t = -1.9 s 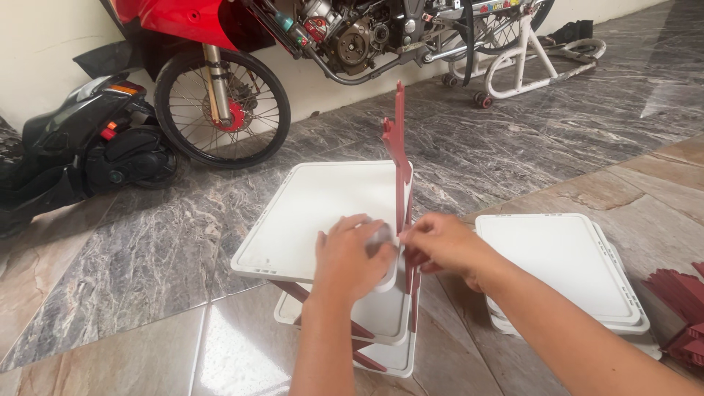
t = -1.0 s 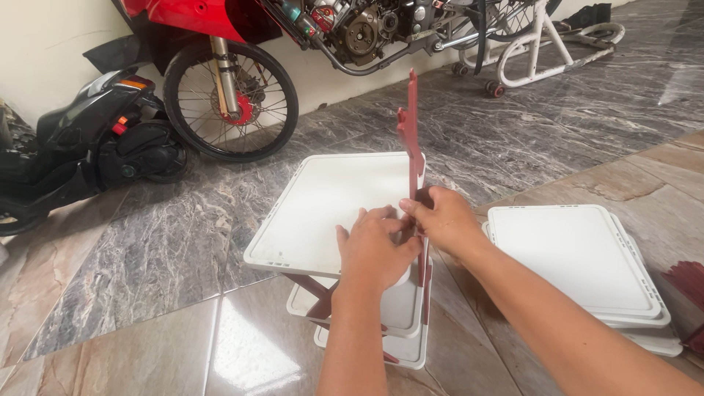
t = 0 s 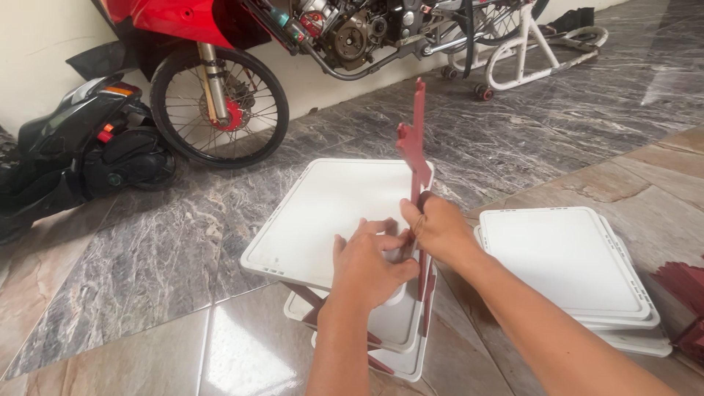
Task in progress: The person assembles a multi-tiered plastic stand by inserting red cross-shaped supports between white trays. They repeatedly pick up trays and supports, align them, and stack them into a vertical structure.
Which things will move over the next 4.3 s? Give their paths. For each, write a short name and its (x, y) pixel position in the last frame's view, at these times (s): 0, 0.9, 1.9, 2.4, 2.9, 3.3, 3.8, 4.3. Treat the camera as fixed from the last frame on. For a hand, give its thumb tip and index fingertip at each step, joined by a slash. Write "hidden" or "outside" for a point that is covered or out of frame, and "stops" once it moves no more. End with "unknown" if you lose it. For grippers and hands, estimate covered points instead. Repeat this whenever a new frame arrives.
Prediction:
red cross-shaped support: (418, 165) (399, 177) (319, 195) (310, 199) (313, 200) (305, 205) (297, 205) (283, 206)
white plastic tray: (343, 222) (328, 226) (332, 190) (330, 196) (333, 197) (329, 198) (330, 201) (346, 200)
white and red tiered stand: (361, 311) (352, 311) (352, 282) (347, 284) (350, 286) (348, 287) (347, 291) (361, 301)
left hand: (413, 270)/(410, 243) (401, 241)/(384, 237) (338, 236)/(298, 229) (348, 208)/(343, 230) (348, 211)/(348, 232) (338, 213)/(345, 233) (332, 216)/(324, 235) (318, 240)/(310, 237)
right hand: (403, 202)/(416, 221) (421, 215)/(413, 211) (399, 240)/(382, 223) (386, 248)/(381, 239) (385, 250)/(379, 238) (377, 255)/(371, 243) (378, 263)/(368, 254) (342, 254)/(323, 240)

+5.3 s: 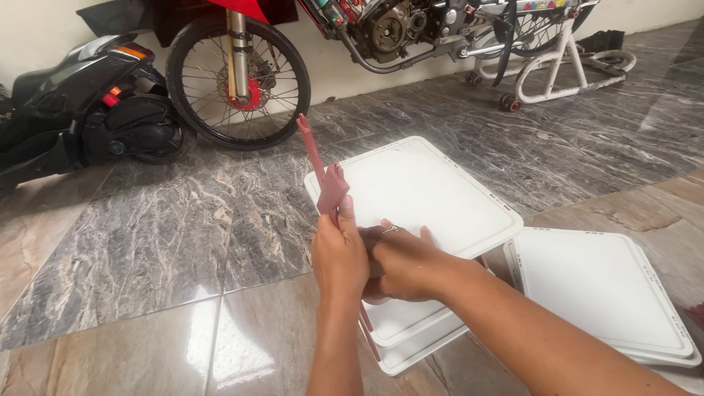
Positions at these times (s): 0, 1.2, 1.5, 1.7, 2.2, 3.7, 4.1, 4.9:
red cross-shaped support: (330, 198) (344, 195) (344, 196) (337, 197) (347, 195) (380, 124) (404, 157) (467, 165)
white plastic tray: (412, 206) (421, 201) (416, 205) (414, 207) (424, 208) (410, 218) (403, 218) (393, 212)
white and red tiered stand: (407, 310) (409, 307) (413, 311) (410, 311) (420, 314) (417, 303) (415, 302) (412, 284)
left hand: (345, 199)/(348, 222) (348, 210)/(344, 230) (349, 239)/(313, 207) (348, 243)/(314, 203) (364, 241)/(321, 208) (348, 233)/(317, 216) (380, 222)/(346, 192) (458, 220)/(438, 201)
right hand: (367, 295)/(350, 256) (387, 298)/(399, 284) (389, 305)/(377, 268) (355, 269)/(345, 240) (337, 207)/(339, 219) (356, 132)/(361, 124) (397, 184)/(394, 172) (492, 209)/(496, 174)

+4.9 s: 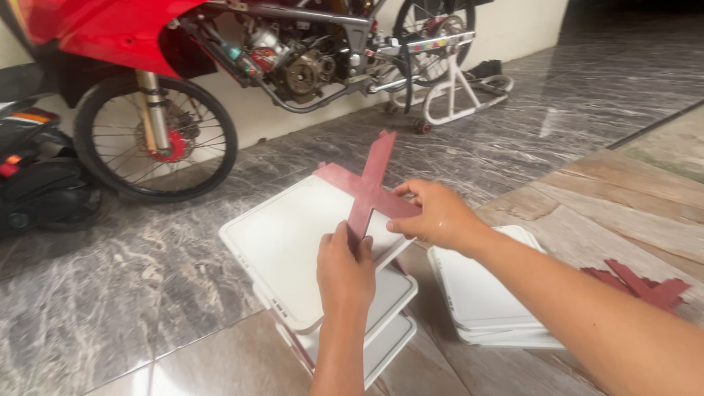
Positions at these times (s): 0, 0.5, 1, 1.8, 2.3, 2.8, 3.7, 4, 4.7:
red cross-shaped support: (367, 191) (425, 196) (481, 223) (530, 247) (571, 272) (618, 293) (647, 283) (647, 289) (633, 291)
left hand: (368, 241)/(349, 227) (412, 241)/(396, 218) (467, 278)/(444, 238) (501, 312)/(492, 272) (536, 332)/(524, 294) (565, 349)/(548, 309) (574, 329)/(562, 291) (566, 329)/(554, 293) (502, 310)/(490, 277)
right hand: (391, 227)/(395, 196) (450, 224)/(446, 209) (498, 262)/(491, 232) (554, 287)/(543, 256) (594, 312)/(584, 280) (638, 332)/(641, 302) (657, 319)/(673, 294) (647, 331)/(657, 297) (582, 303)/(578, 272)

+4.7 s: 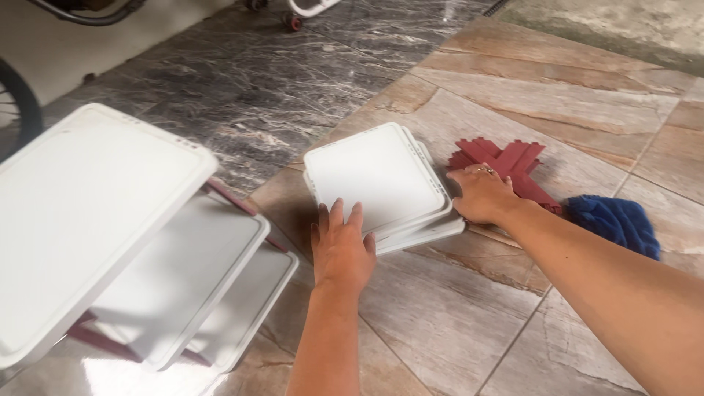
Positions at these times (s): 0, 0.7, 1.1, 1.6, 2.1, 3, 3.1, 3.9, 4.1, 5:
white plastic tray: (73, 220) (73, 220) (73, 220) (73, 220) (73, 220) (72, 221) (78, 216) (43, 246) (43, 243) (26, 244)
white and red tiered stand: (176, 275) (176, 275) (176, 275) (176, 275) (176, 275) (187, 288) (192, 287) (166, 318) (164, 316) (156, 321)
left hand: (370, 237)/(356, 204) (316, 244)/(303, 214) (296, 241)/(284, 216) (264, 237)/(258, 215) (203, 236)/(178, 197) (160, 252)/(160, 219) (151, 261)/(158, 225) (176, 268)/(152, 220) (175, 256)/(152, 215) (154, 241)/(145, 209)
right hand: (455, 204)/(451, 172) (416, 202)/(403, 175) (388, 203)/(374, 177) (362, 201)/(347, 175) (317, 196)/(303, 166) (247, 200)/(223, 152) (245, 205)/(221, 154) (193, 247)/(196, 213) (189, 257)/(185, 215) (179, 201)/(170, 186)

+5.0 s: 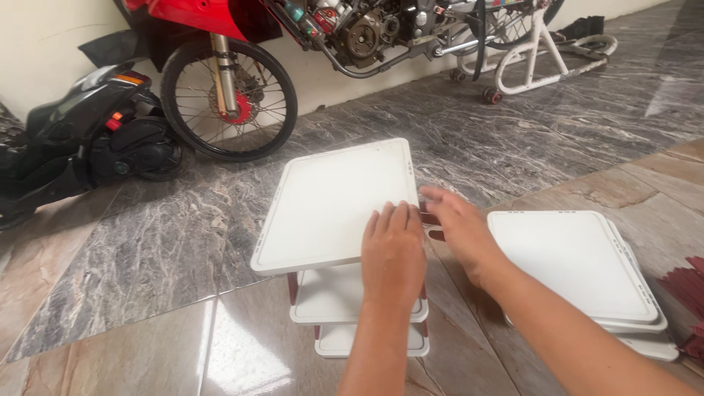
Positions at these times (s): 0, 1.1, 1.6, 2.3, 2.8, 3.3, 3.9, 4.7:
white plastic tray: (339, 204) (375, 199) (370, 192) (380, 185) (372, 176) (379, 162) (412, 128) (528, 173)
white and red tiered stand: (354, 291) (386, 285) (390, 286) (393, 285) (393, 270) (394, 265) (387, 265) (373, 255)
left hand: (411, 230)/(412, 206) (290, 237)/(294, 229) (295, 226)/(297, 215) (319, 238)/(308, 213) (319, 246)/(321, 237) (320, 250)/(316, 237) (332, 251)/(310, 222) (435, 233)/(427, 206)
right hand: (432, 208)/(420, 194) (432, 196)/(433, 180) (395, 261)/(378, 198) (377, 232)/(343, 211) (370, 200)/(336, 187) (380, 175)/(345, 153) (437, 139)/(415, 114) (545, 195)/(508, 164)

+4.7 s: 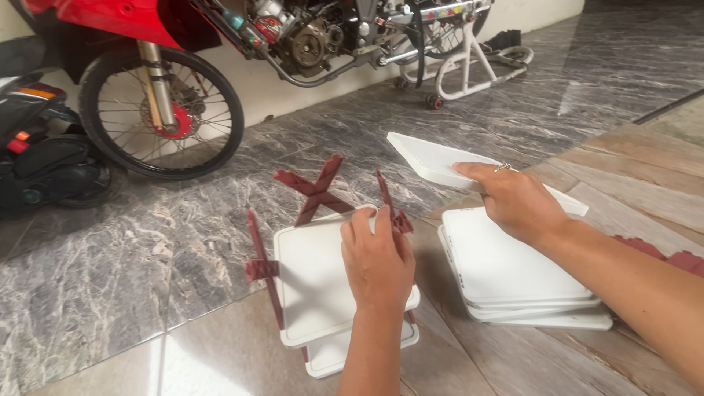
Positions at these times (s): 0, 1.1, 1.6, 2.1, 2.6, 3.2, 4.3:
white plastic tray: (475, 172) (523, 216) (531, 223) (535, 227) (527, 235) (518, 241) (508, 237)
left hand: (395, 235)/(386, 209) (456, 269)/(450, 234) (464, 277)/(457, 241) (477, 280)/(462, 250) (470, 301)/(463, 276) (452, 299)/(445, 274) (439, 297)/(442, 277)
right hand: (491, 191)/(457, 164) (524, 237)/(490, 216) (529, 243)/(494, 226) (524, 266)/(499, 239) (516, 288)/(493, 254) (523, 296)/(503, 263) (494, 284)/(482, 273)

